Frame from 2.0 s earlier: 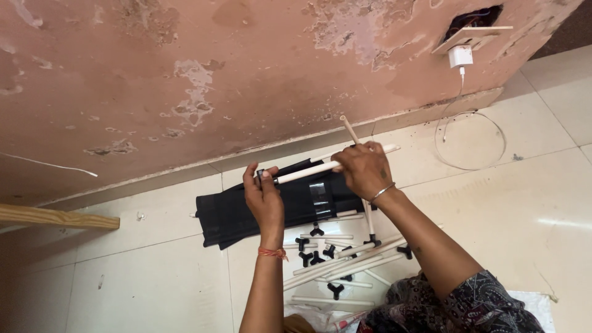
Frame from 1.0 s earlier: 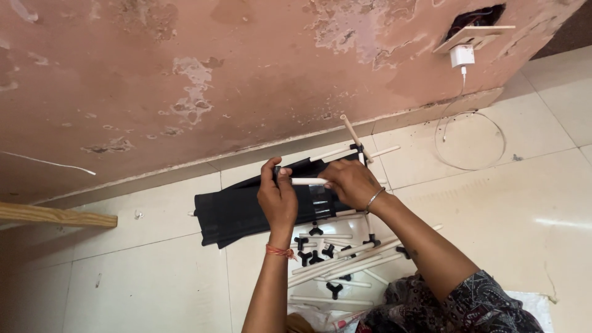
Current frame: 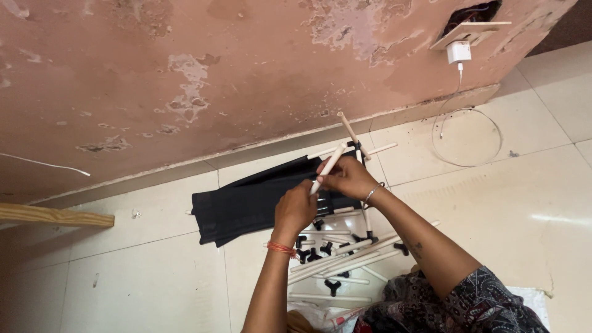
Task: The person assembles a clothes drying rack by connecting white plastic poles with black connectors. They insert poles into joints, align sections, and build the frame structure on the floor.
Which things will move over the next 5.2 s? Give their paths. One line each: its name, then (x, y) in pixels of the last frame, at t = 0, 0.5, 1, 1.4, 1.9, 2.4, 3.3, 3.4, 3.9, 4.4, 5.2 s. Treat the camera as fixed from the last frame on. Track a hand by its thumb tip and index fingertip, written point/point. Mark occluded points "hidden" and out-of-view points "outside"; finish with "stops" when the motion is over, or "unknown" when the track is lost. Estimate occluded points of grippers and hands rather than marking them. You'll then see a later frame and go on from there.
short white pole: (327, 168) (314, 224) hidden hidden hidden hidden hidden hidden hidden hidden hidden
short white pole: (353, 246) (343, 228) (333, 210) (330, 188) (331, 180) (324, 181) (301, 168) (301, 167) (301, 167) (303, 165) (303, 162)
short white pole: hidden hidden hidden hidden (384, 237) (378, 242) (373, 252) (374, 251) (370, 248) stops
short white pole: (365, 205) (365, 205) (363, 165) (365, 156) (366, 156) (360, 161) (350, 168) stops
short white pole: (348, 127) (348, 127) (342, 107) (340, 102) (351, 117) (352, 122) (349, 118) stops
short white pole: (365, 154) (365, 154) (365, 147) (365, 144) hidden hidden (371, 183) stops
black plastic connector: (371, 238) hidden hidden hidden (358, 213) (351, 214) (334, 209) (334, 207) stops
black plastic connector: (354, 145) (354, 145) (352, 132) (351, 127) (360, 146) (362, 153) (359, 152) stops
left hand: (316, 196)/(313, 191) (303, 225)/(308, 221) (312, 225)/(320, 219) (317, 220)/(327, 215) (332, 187)/(328, 168) (326, 178)/(324, 165) (302, 163)/(300, 148) (303, 163)/(301, 143) (305, 161)/(301, 157) (302, 164)/(298, 144) (314, 166)/(310, 154)
right hand: (320, 180)/(319, 174) (358, 253)/(341, 245) (339, 216)/(333, 212) (329, 192)/(328, 190) (323, 174)/(320, 166) (327, 165)/(335, 164) (325, 179)/(319, 189) (328, 177)/(320, 188) (333, 172)/(326, 192) (332, 171)/(327, 191) (330, 172)/(322, 190)

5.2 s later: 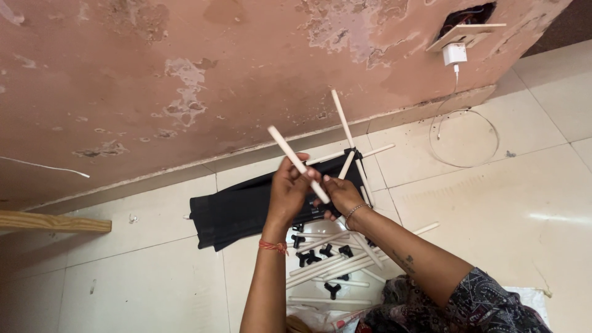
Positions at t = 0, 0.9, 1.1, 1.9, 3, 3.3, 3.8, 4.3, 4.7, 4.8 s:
short white pole: (299, 165) (307, 225) hidden hidden hidden hidden hidden hidden hidden hidden
short white pole: (365, 247) (366, 247) (367, 247) (339, 242) (326, 238) (324, 235) (320, 237) (317, 229) (325, 231) hidden
short white pole: (346, 167) (345, 168) (346, 168) (345, 165) (340, 170) (335, 164) (360, 172) stops
short white pole: (343, 118) (343, 119) (343, 118) (344, 120) (353, 132) (345, 124) (360, 143) stops
short white pole: (364, 182) (365, 182) (366, 181) (364, 183) (370, 204) (365, 198) (370, 205) stops
black plastic connector: (332, 206) (331, 204) (331, 204) (329, 202) (312, 181) (308, 178) (303, 172) (305, 191) hidden hidden
black plastic connector: (352, 152) (353, 152) (353, 151) (353, 155) (361, 168) (355, 159) (363, 174) stops
left hand: (311, 169)/(306, 157) (311, 226)/(316, 216) (315, 219)/(318, 208) (335, 190)/(338, 180) (323, 171)/(324, 177) (320, 166)/(319, 173) (311, 163)/(315, 169) (313, 191)/(311, 192) (315, 223)/(316, 218) (315, 225)/(316, 221)
right hand: (327, 174)/(319, 192) (326, 180)/(317, 189) (323, 177)/(324, 178) (339, 161)/(326, 174) (305, 228)/(307, 230) (294, 240)/(312, 208) (300, 241)/(312, 237) (306, 242)/(313, 228) (305, 245)/(318, 223) (306, 244)/(316, 222)

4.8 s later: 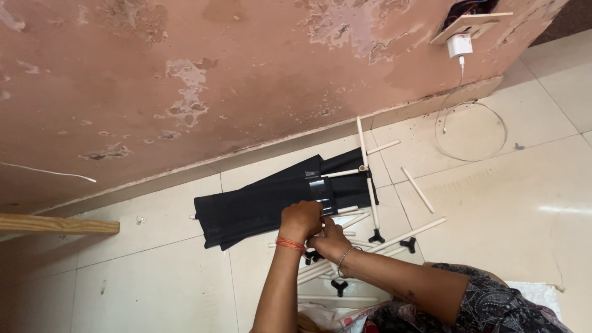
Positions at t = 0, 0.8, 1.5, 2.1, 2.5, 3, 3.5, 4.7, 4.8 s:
short white pole: (362, 169) (362, 169) (360, 166) (340, 161) (323, 163) (315, 171) (305, 174) (295, 168) (295, 167)
short white pole: (362, 141) (362, 141) (361, 138) (355, 122) (358, 130) (353, 129) (350, 136) (346, 133) (346, 133)
short white pole: (373, 203) (373, 203) (375, 212) (372, 191) (369, 226) (363, 233) (358, 230) stops
black plastic connector: (365, 172) (365, 172) (365, 165) (364, 158) (354, 166) (357, 181) (353, 182) stops
black fabric shelf with long pole: (272, 201) (272, 201) (272, 201) (272, 201) (266, 208) (265, 212) (268, 212) stops
left hand: (317, 224)/(318, 220) (318, 219)/(319, 216) (318, 203)/(315, 193) (328, 173)/(322, 149) (300, 160)/(303, 151) (277, 168)/(279, 159) (281, 164)/(272, 142) (272, 160)/(267, 154) (273, 158)/(264, 148)
right hand: (308, 244)/(319, 221) (312, 240)/(314, 218) (359, 160)/(356, 164) (333, 163)/(321, 158) (337, 161)/(346, 149) (351, 153)/(349, 159) (347, 169)/(350, 159) (347, 165)/(341, 171) (348, 165)/(341, 171)

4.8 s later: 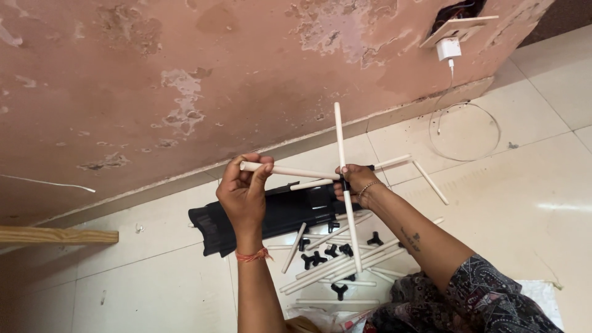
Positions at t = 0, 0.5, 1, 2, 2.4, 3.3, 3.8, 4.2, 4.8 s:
short white pole: (290, 171) (293, 173) (288, 170) (291, 170) (285, 167) (275, 164) (266, 165) (267, 165) (275, 164)
short white pole: (339, 137) (340, 136) (339, 136) (343, 132) (354, 124) (368, 108) (353, 110) (359, 111) (361, 108)
short white pole: (353, 231) (356, 229) (354, 228) (354, 226) (341, 219) (336, 197) (332, 207) (329, 200) (338, 203)
black plastic connector: (345, 182) (347, 181) (345, 180) (347, 178) (345, 174) (343, 159) (337, 163) (338, 163) (343, 160)
left hand: (267, 162)/(259, 152) (268, 170)/(267, 159) (260, 162)/(254, 156) (267, 165)/(261, 161) (256, 161)/(248, 157) (243, 163)/(240, 160) (238, 164)/(233, 157) stops
right hand: (343, 168)/(337, 174) (345, 167)/(337, 173) (342, 165)/(336, 173) (344, 164)/(339, 171) (345, 160)/(340, 166) (347, 150)/(342, 151) (335, 154)/(332, 157) (335, 156)/(334, 156) (341, 151)/(340, 154)

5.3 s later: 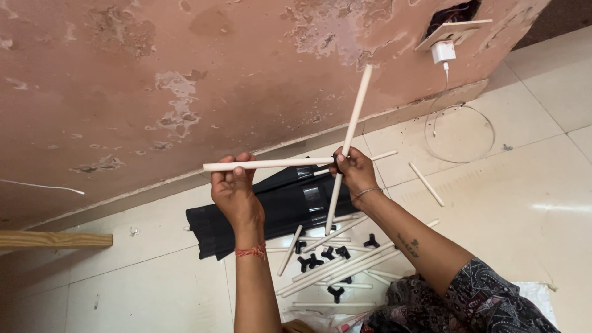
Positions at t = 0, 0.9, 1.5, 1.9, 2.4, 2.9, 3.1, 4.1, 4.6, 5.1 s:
short white pole: (268, 164) (264, 165) (271, 164) (275, 186) (291, 200) (285, 197) (282, 209) (332, 236) stops
short white pole: (357, 110) (355, 111) (347, 104) (326, 122) (294, 122) (310, 113) (363, 81) (285, 172) (272, 201) (288, 212)
short white pole: (333, 203) (333, 205) (344, 209) (366, 229) (375, 216) (384, 202) (388, 197) (387, 206) (386, 210) (356, 204)
black plastic connector: (339, 162) (337, 164) (340, 160) (336, 168) (335, 165) (340, 158) (374, 141) (334, 187) (322, 207) (338, 167)
left hand: (239, 163)/(232, 157) (243, 162)/(239, 159) (240, 162)/(215, 166) (300, 181)/(292, 175) (299, 191)/(297, 199) (297, 185)/(294, 190) (292, 194)/(293, 203) (290, 188)/(293, 170) (289, 187)/(289, 196) (295, 216)/(300, 205)
right hand: (337, 154)/(335, 156) (335, 156)/(334, 158) (336, 151)/(335, 155) (332, 156)/(331, 165) (323, 162)/(324, 163) (328, 148)/(331, 159) (357, 129)/(357, 143) (320, 198)/(326, 198) (312, 224)/(310, 211) (337, 173)/(332, 162)

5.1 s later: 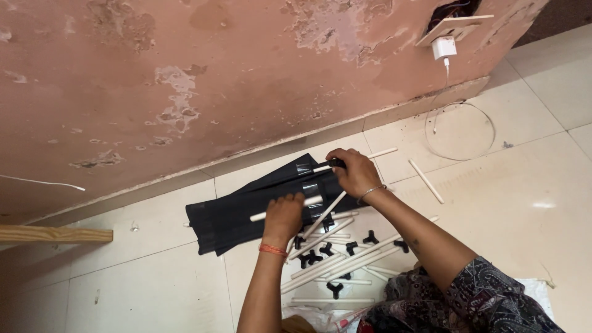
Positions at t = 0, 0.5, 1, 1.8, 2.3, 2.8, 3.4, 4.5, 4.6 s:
short white pole: (286, 208) (300, 225) hidden hidden hidden hidden hidden hidden hidden
short white pole: (353, 200) (326, 195) (322, 187) (301, 190) (311, 190) (299, 190) (291, 187) (286, 187) (285, 187)
black plastic connector: (336, 164) (334, 159) (338, 153) (338, 163) (349, 158) (339, 165) (333, 164) (328, 155) (327, 155)
left hand: (293, 212)/(298, 202) (297, 229)/(305, 224) (306, 210)/(299, 197) (309, 187)/(305, 179) (315, 188)/(312, 184) (309, 186)/(304, 179) (300, 182)/(295, 176) stops
right hand: (335, 169)/(329, 158) (331, 163)/(328, 153) (334, 154)/(333, 149) (338, 138)/(335, 158) (349, 133)/(347, 149) (331, 147)/(329, 160) (334, 145)/(329, 160) (334, 152)/(327, 144) (335, 149)/(328, 145)

